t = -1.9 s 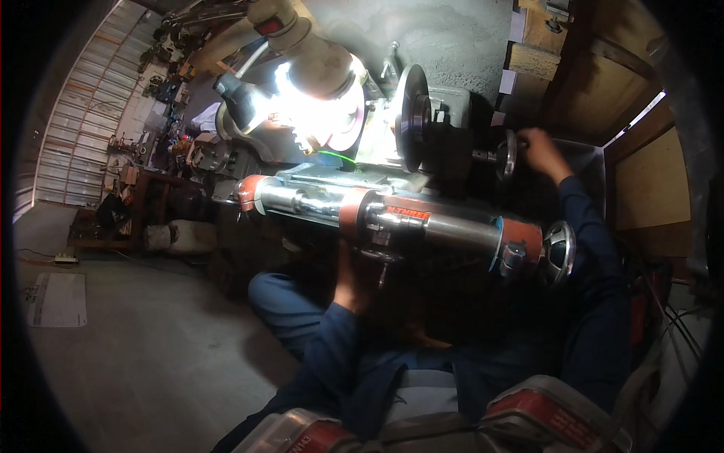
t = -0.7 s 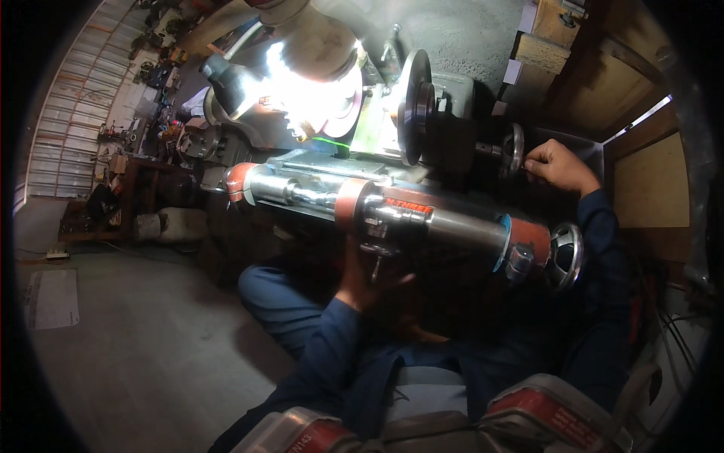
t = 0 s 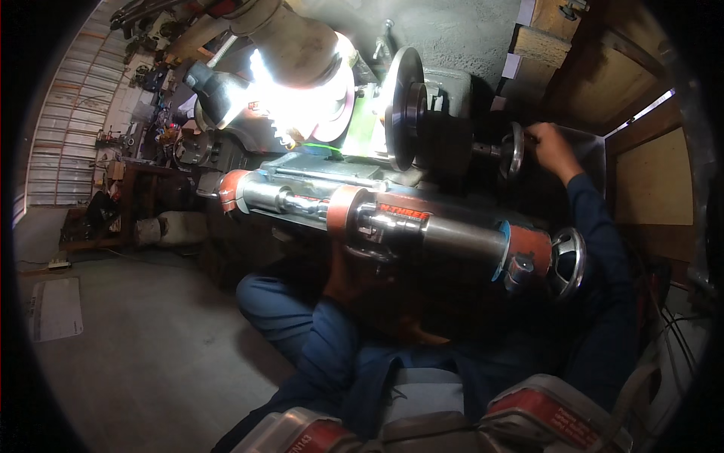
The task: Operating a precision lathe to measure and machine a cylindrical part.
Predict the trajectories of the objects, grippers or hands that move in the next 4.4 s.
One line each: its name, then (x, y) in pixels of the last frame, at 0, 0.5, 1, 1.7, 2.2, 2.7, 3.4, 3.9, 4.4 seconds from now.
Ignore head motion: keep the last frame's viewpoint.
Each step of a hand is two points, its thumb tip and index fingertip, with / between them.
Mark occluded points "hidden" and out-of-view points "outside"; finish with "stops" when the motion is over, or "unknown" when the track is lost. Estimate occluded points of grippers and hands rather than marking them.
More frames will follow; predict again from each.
left hand: (336, 231)/(380, 230) (369, 246)/(353, 222) (365, 257)/(369, 244) (397, 257)/(385, 218) (362, 260)/(370, 224) (383, 264)/(384, 231) (361, 260)/(369, 218) (377, 261)/(379, 229) (392, 258)/(385, 227)
right hand: (527, 139)/(523, 130) (522, 170)/(518, 166) (523, 190)/(523, 186) (518, 175)/(512, 172) (523, 188)/(526, 188) (525, 135)/(521, 132) (528, 168)/(528, 171) (526, 135)/(524, 132) (518, 181)/(513, 182)

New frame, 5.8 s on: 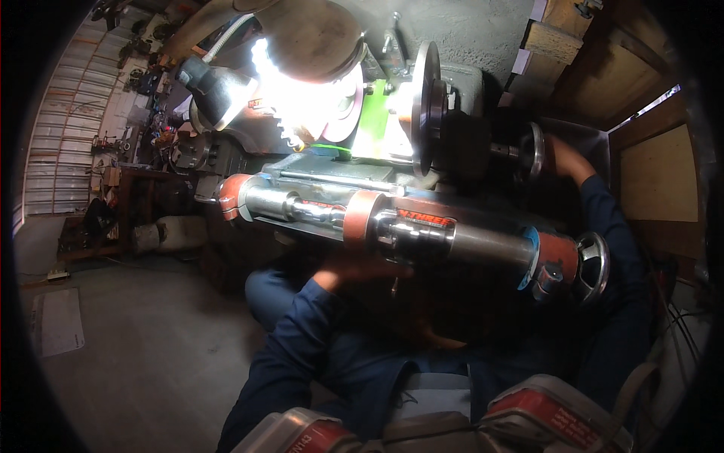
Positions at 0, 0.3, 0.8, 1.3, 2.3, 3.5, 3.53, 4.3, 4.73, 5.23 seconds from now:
chrome handwheel with crank on a thin shaft: (532, 153) (530, 152) (526, 152) (529, 153) (537, 153) (545, 148) (546, 148) (538, 151) (534, 153) (538, 149)
left hand: (403, 271)/(401, 237) (376, 264)/(384, 238) (391, 269)/(394, 236) (402, 268)/(401, 234) (391, 262)/(403, 241) (398, 266)/(416, 236) (396, 266)/(413, 236) (396, 264)/(407, 243) stops
right hand: (537, 159)/(531, 150) (545, 189)/(547, 185) (539, 135)/(534, 132) (541, 150)/(534, 143) (557, 137)/(562, 154) (540, 149)/(539, 149) (539, 144)/(537, 146) (551, 164)/(556, 176) (536, 189)/(530, 187) (535, 164)/(529, 155)

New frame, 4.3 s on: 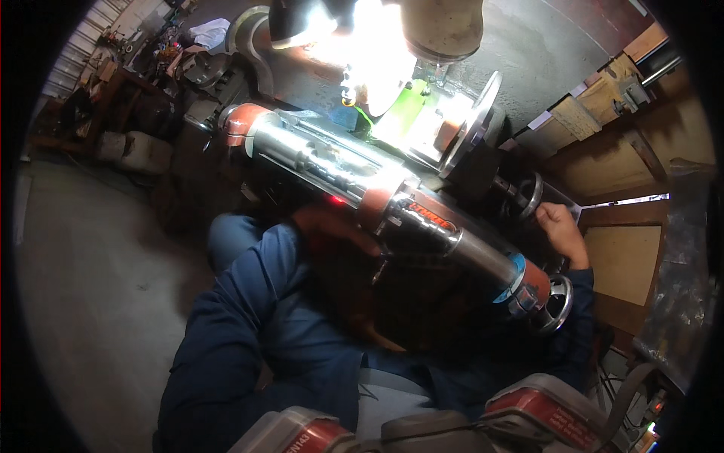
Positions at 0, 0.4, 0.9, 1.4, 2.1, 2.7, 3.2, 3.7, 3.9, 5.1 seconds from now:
right hand: (536, 210)/(535, 221) (512, 227)/(507, 223) (515, 207)/(512, 197) (531, 183)/(527, 179) (540, 197)/(543, 209) (519, 226)/(521, 233) (519, 214)/(515, 206) (534, 187)/(528, 184) (538, 179)/(532, 181) (517, 231)/(510, 225)

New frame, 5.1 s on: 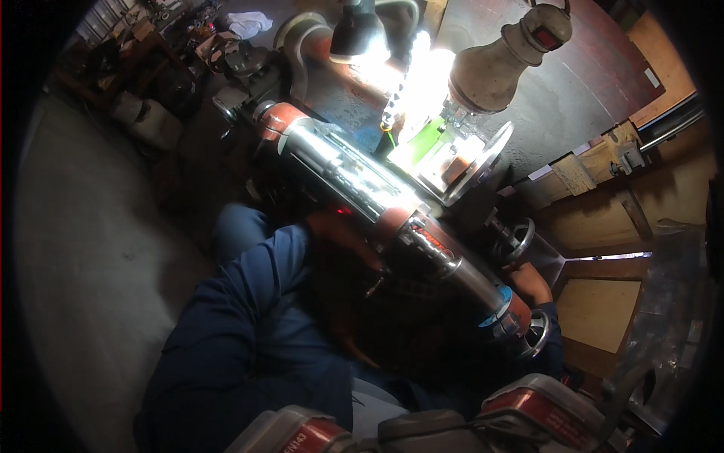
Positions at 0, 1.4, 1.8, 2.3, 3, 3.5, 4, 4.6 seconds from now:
small chrome feed handwheel with handle: (370, 256) (369, 255) (368, 247) (367, 248) (365, 251) (372, 257) (353, 251) (339, 221)
left hand: (380, 268)/(388, 254) (380, 281)/(383, 236) (381, 288)/(385, 251) (379, 276)/(390, 257) (350, 252)/(358, 234) (386, 281)/(385, 284) (360, 286)/(357, 286) (333, 231)/(337, 238)
right hand: (507, 272)/(500, 267) (524, 250)/(522, 260) (503, 268)/(499, 265) (510, 242)/(506, 238) (523, 236)/(522, 235) (527, 244)/(524, 235) (519, 341)/(534, 334) (537, 366)/(546, 364)

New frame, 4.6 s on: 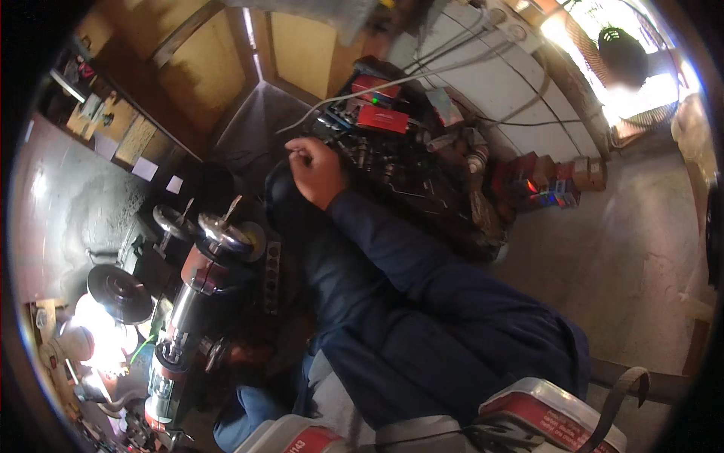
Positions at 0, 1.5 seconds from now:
left hand: (224, 358)/(229, 355) (241, 338)/(227, 334)
right hand: (301, 161)/(298, 149) (242, 278)/(212, 245)

